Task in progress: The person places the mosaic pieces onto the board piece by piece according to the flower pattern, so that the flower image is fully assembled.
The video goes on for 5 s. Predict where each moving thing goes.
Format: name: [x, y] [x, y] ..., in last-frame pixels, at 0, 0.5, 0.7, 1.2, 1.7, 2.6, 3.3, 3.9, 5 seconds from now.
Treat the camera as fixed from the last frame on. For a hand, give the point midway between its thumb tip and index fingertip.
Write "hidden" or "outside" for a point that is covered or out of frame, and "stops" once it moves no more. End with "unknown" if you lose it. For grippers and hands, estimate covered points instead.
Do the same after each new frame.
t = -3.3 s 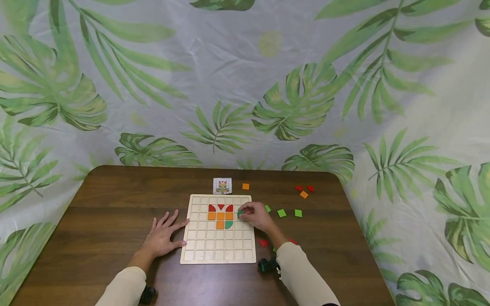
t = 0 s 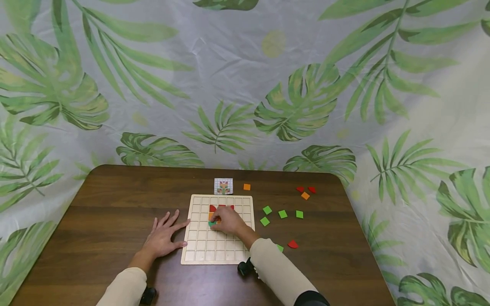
green square tile: [283, 213] [283, 213] [283, 213] [283, 213] [283, 213] [283, 213] [282, 212] [281, 213] [263, 215]
right hand: [215, 225] [216, 224] [219, 221] [244, 211] [271, 208] [287, 212] [287, 212] [286, 213] [266, 213]

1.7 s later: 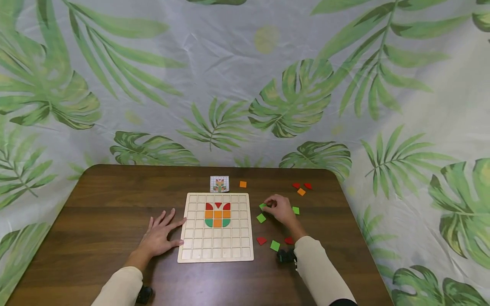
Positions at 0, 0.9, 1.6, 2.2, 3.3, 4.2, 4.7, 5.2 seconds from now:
green square tile: [279, 210] [279, 210] [278, 209] [277, 210] [259, 212] [219, 229] [218, 232] [217, 232]
right hand: [267, 205] [283, 209] [283, 209] [282, 209] [262, 210] [224, 226] [222, 229] [221, 230]

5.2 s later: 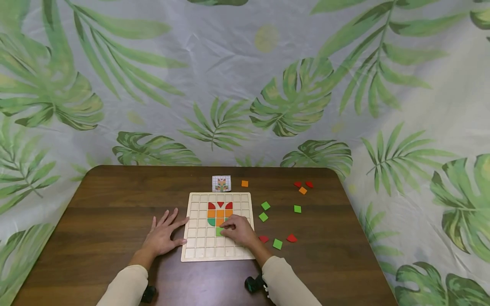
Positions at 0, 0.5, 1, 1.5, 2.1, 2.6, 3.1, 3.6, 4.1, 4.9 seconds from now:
green square tile: [263, 217] [263, 217] [263, 217] [263, 217] [263, 217] [264, 219] [266, 218] [262, 216] [245, 223] [224, 236]
right hand: [224, 229] [224, 229] [236, 223] [259, 214] [265, 216] [266, 218] [268, 216] [265, 215] [249, 220] [228, 234]

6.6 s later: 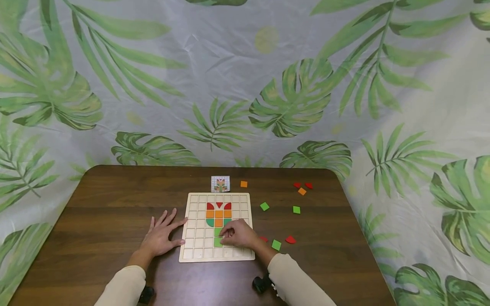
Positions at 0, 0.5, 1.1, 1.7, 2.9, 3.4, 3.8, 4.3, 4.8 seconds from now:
green square tile: [264, 206] [264, 206] [264, 206] [264, 207] [260, 212] [244, 222] [231, 233] [221, 245] [219, 248]
right hand: [225, 238] [249, 220] [266, 205] [268, 207] [264, 212] [248, 221] [236, 231] [228, 243] [225, 245]

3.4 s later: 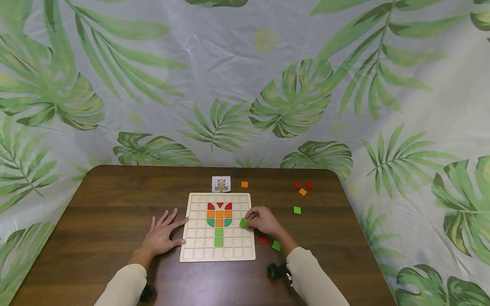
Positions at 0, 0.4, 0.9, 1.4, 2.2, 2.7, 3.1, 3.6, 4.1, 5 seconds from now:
green square tile: [244, 223] [231, 233] [221, 245] [219, 248] [218, 252] stops
right hand: [249, 221] [236, 231] [228, 243] [225, 245] [225, 249] [226, 245] [245, 233] [262, 236] [264, 240] [263, 236]

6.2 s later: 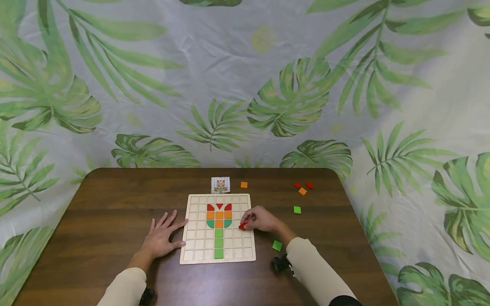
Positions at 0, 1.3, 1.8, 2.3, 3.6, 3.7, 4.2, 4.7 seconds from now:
red quarter-circle tile: [243, 226] [230, 232] stops
right hand: [246, 225] [233, 229] [231, 231] [231, 231] [281, 205] [287, 204] [298, 205] [299, 208]

